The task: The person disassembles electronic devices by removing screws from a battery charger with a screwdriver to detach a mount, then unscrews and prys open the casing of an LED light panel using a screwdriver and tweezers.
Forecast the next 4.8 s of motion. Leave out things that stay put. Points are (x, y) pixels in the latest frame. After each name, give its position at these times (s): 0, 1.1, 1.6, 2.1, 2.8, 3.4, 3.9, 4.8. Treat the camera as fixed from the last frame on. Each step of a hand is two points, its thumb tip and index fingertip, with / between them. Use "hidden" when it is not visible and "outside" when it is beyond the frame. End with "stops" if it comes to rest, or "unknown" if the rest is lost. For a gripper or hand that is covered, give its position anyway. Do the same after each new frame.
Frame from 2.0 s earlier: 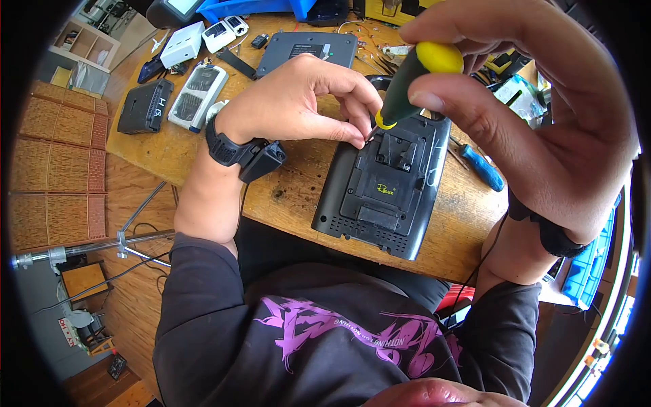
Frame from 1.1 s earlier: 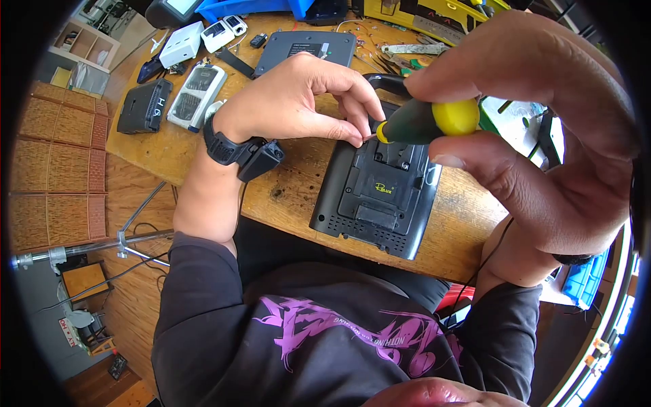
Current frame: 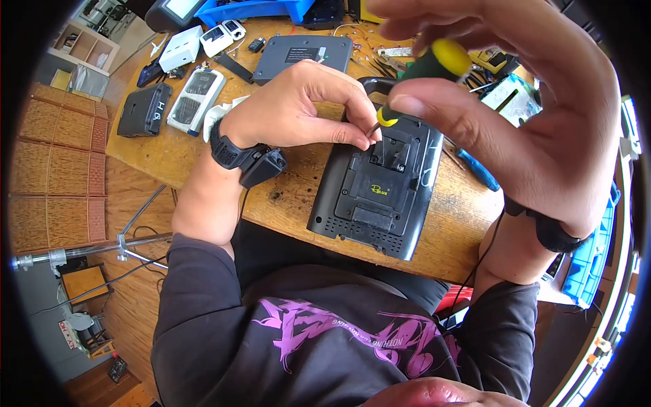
green and yellow screwdriver: (417, 79) (394, 102) (404, 96) (408, 92) (414, 89) (423, 94) (433, 104) (434, 100)
left hand: (364, 141)/(369, 130) (361, 142)/(361, 129) (366, 147)/(377, 137) (364, 145)/(373, 134) (370, 146)/(382, 141) (373, 147)/(384, 137) stops
right hand: (308, 80)/(318, 49) (287, 99)/(304, 67) (308, 100)/(322, 69) (330, 108)/(345, 76) (321, 109)/(339, 82) (341, 115)/(357, 90) (341, 115)/(356, 93) (371, 112)/(382, 91)

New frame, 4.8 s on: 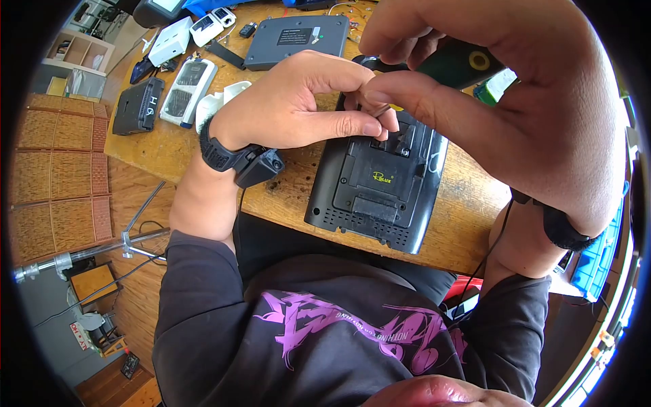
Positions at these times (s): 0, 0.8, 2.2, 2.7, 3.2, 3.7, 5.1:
green and yellow screwdriver: (444, 69) (426, 64) (401, 44) (402, 37) (404, 33) (384, 59) (487, 88)
left hand: (377, 132)/(386, 121) (374, 124)/(374, 119) (358, 138)/(368, 105) (365, 118)/(371, 96) (362, 113)/(365, 95) (369, 85)/(369, 92) (365, 64)/(367, 84)
right hand: (362, 84)/(377, 61) (294, 114)/(327, 81) (312, 95)/(349, 71) (393, 77)/(405, 64) (419, 62)/(422, 56) (378, 31)/(400, 18) (492, 80)/(499, 84)

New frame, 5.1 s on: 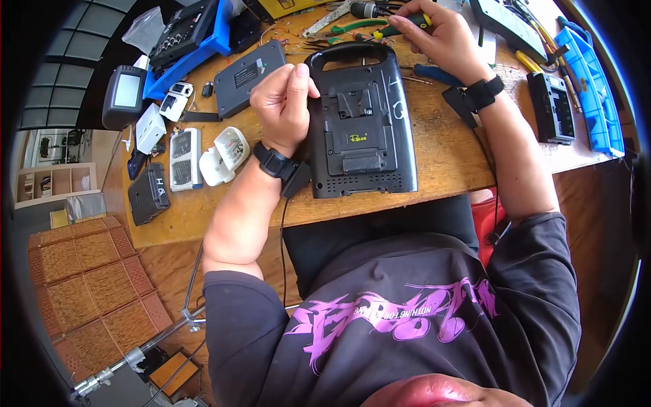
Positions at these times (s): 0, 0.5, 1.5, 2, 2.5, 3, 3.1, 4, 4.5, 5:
green and yellow screwdriver: (399, 27) (390, 37) (395, 49) (396, 49) hidden hidden hidden hidden hidden hidden
large black battery charger with carry handle: (359, 124) (359, 124) (359, 124) (359, 124) (359, 124) (354, 126) (354, 126) (359, 109) (366, 84) (352, 73)
left hand: (300, 66)/(312, 80) (298, 66)/(302, 88) (308, 62)/(306, 81) (309, 65)/(304, 82) (305, 66)/(297, 84) (304, 66)/(301, 83) (304, 66)/(300, 83) (312, 77)/(295, 64) (364, 155)/(324, 38) (357, 149)/(329, 48)
right hand: (396, 19)/(407, 18) (389, 37)/(394, 23) (399, 54)/(394, 36) (402, 54)/(390, 37) (392, 40)/(397, 33) (375, 78)/(387, 46) (369, 68)/(386, 48) (387, 26)/(374, 10) (435, 78)/outside (392, 147)/(355, 50)

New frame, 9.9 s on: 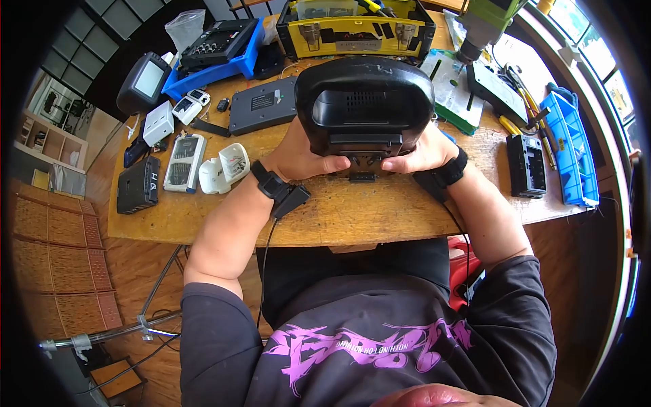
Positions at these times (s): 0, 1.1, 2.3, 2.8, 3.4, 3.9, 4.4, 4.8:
large black battery charger with carry handle: (364, 114) (364, 112) (370, 104) (372, 106) (374, 106) (374, 100) (372, 97) (364, 98)
left hand: (351, 167)/(349, 102) (364, 163)/(354, 91) (331, 103)/(332, 81) (303, 123)/(328, 94) (358, 156)/(356, 108) (352, 145)/(352, 99) (343, 129)/(347, 89) (333, 127)/(341, 90)
right hand: (385, 169)/(370, 100) (379, 159)/(373, 90) (405, 102)/(383, 72) (394, 144)/(395, 70) (427, 101)/(400, 67) (410, 121)/(393, 67) (392, 151)/(392, 70) (385, 160)/(379, 78)

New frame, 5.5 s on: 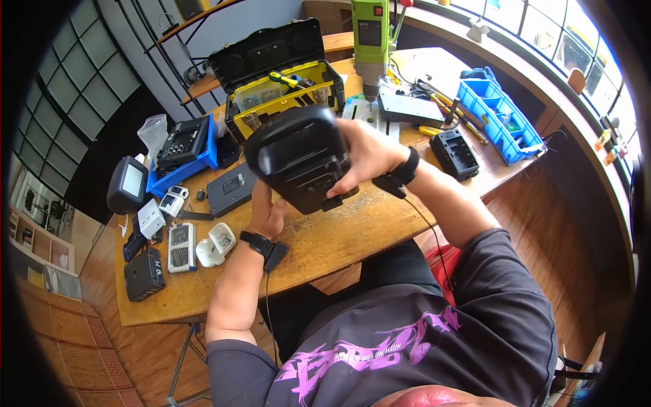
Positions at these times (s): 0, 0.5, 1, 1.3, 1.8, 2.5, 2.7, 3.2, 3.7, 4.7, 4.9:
green and yellow screwdriver: hidden (322, 161) (322, 161) (322, 161) (322, 161) (322, 161) (322, 161) (322, 161) (322, 161) (324, 148) (318, 145)
large black battery charger with carry handle: (302, 160) (485, 85) (494, 126) (491, 128) stops
small black rectangular charger with vents: (454, 155) (454, 155) (454, 155) (454, 155) (454, 155) (440, 174) (409, 193) (307, 197) (306, 213) (306, 215) (293, 217)
left hand: (286, 197)/(275, 163) (252, 174)/(256, 162) (256, 173)/(264, 165) (251, 174)/(263, 165) (250, 176)/(261, 166) (253, 175)/(262, 169) (261, 176)/(266, 169) (265, 183)/(282, 172) (269, 179)/(288, 186) (278, 176)/(298, 190) (273, 177)/(295, 191)
right hand: (336, 191)/(316, 138) (480, 103)/(493, 83) (487, 141)/(507, 125) (482, 142)/(500, 128) (466, 164)/(493, 149) (432, 187)/(447, 168) (403, 206)/(413, 182) (310, 193)/(312, 192) (315, 160)/(315, 151) (322, 153)/(319, 143) (318, 150)/(315, 145)

